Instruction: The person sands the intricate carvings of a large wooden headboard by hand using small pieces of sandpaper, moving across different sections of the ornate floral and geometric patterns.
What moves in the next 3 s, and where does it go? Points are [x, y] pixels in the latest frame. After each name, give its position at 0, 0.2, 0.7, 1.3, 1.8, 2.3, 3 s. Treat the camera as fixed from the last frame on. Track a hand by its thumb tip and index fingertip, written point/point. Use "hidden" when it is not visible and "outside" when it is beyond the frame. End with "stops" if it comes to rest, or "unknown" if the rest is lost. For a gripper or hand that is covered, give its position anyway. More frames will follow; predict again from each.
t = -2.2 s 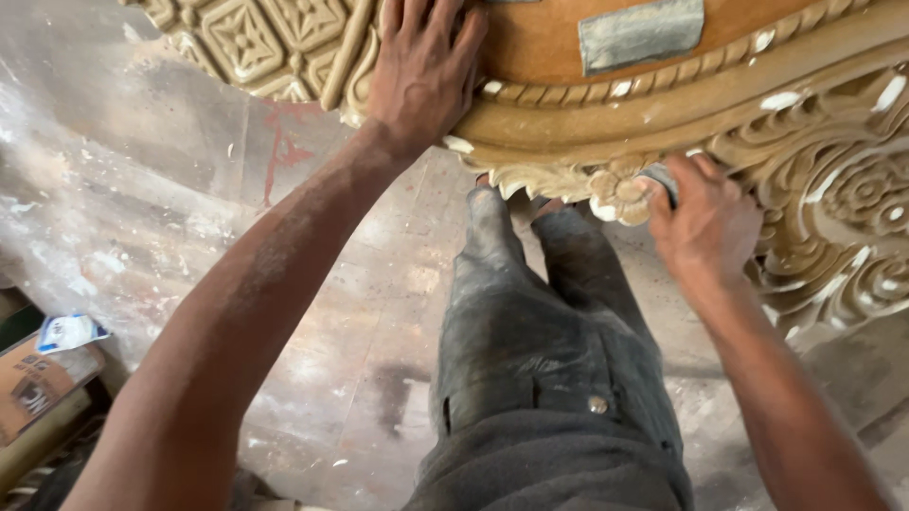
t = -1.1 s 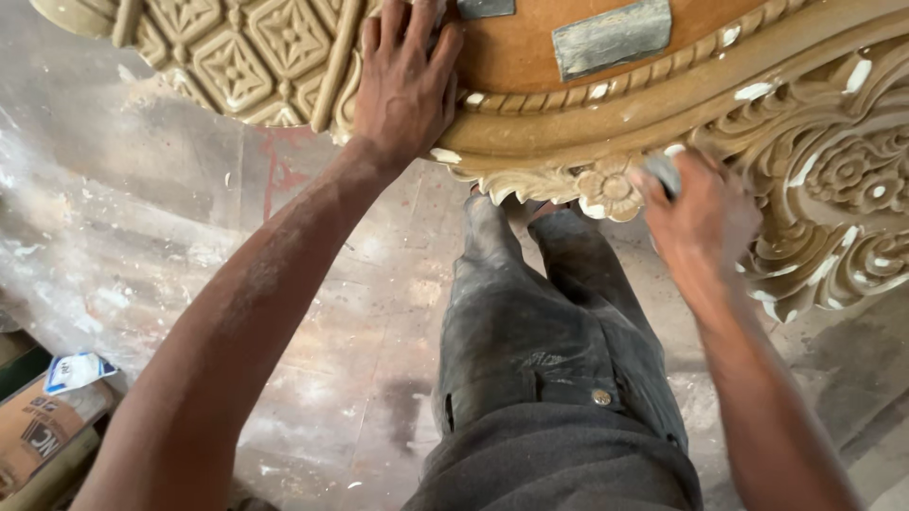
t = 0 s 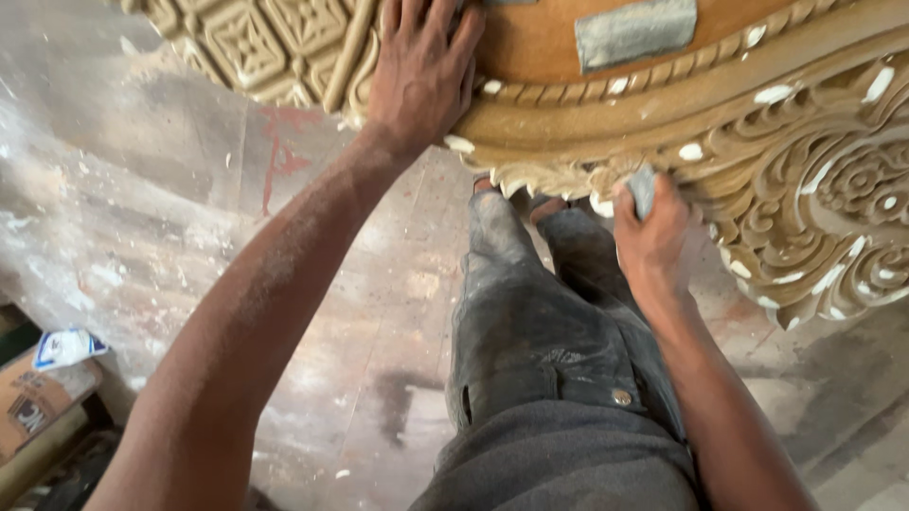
small folded gray sandpaper: [642, 189] [633, 184] [628, 188] [653, 186] [675, 185] [665, 186] [684, 169]
right hand: [622, 189]/[643, 189] [630, 194]/[653, 196] [630, 191]/[647, 189] [646, 190]/[659, 189] [646, 187]/[673, 191] [650, 192]/[661, 190] [663, 175]/[679, 188]

